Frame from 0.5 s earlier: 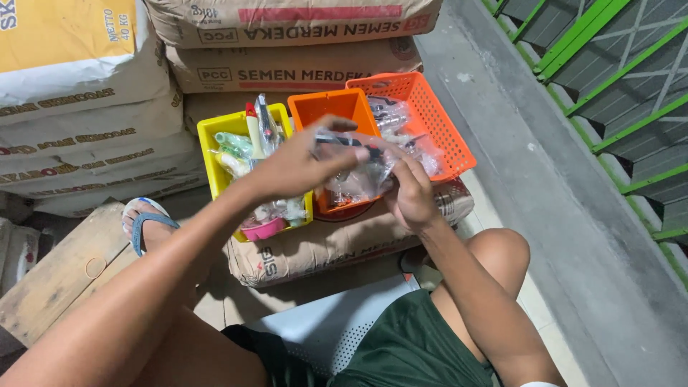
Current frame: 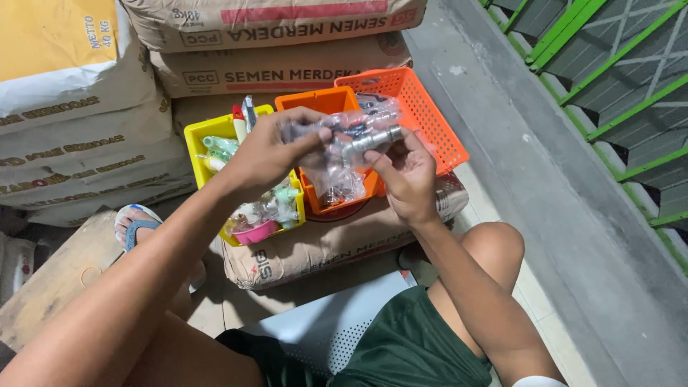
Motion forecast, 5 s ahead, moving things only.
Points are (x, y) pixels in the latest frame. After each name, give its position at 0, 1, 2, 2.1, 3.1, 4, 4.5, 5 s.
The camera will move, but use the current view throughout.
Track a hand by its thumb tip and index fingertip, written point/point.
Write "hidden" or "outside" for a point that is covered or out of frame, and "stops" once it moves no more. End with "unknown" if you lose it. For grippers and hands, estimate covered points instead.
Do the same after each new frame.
metal faucet in clear plastic bag: (353, 140) (346, 174) (357, 159) (355, 161) (351, 172) (350, 172) (351, 172) (358, 166)
left hand: (332, 136)/(341, 128) (346, 150)/(351, 139) (354, 168)/(339, 127) (340, 161)/(338, 145) (352, 187)/(356, 142) (341, 158)/(348, 144) (346, 167)/(349, 161) (347, 164)/(359, 130)
right hand: (364, 154)/(376, 125) (371, 152)/(366, 149) (351, 158)/(355, 139) (352, 159)/(357, 138) (346, 173)/(346, 170) (344, 178)/(349, 180) (347, 170)/(351, 176) (353, 172)/(349, 147)

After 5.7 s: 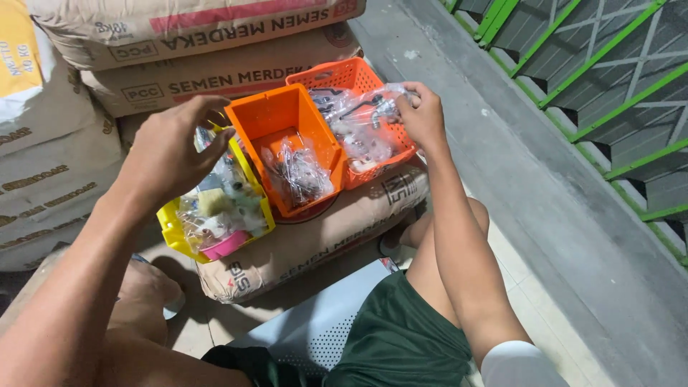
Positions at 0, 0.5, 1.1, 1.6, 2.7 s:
metal faucet in clear plastic bag: (374, 108) (369, 143) (348, 146) stops
left hand: (231, 135)/(227, 103) (224, 152)/(227, 122) (235, 152)/(237, 126) (246, 163)/(252, 144) (205, 160)/(183, 129)
right hand: (397, 95)/(395, 91) (386, 143)/(383, 136) (383, 200)/(366, 188) (299, 300)/(295, 273) (223, 216)/(220, 180)

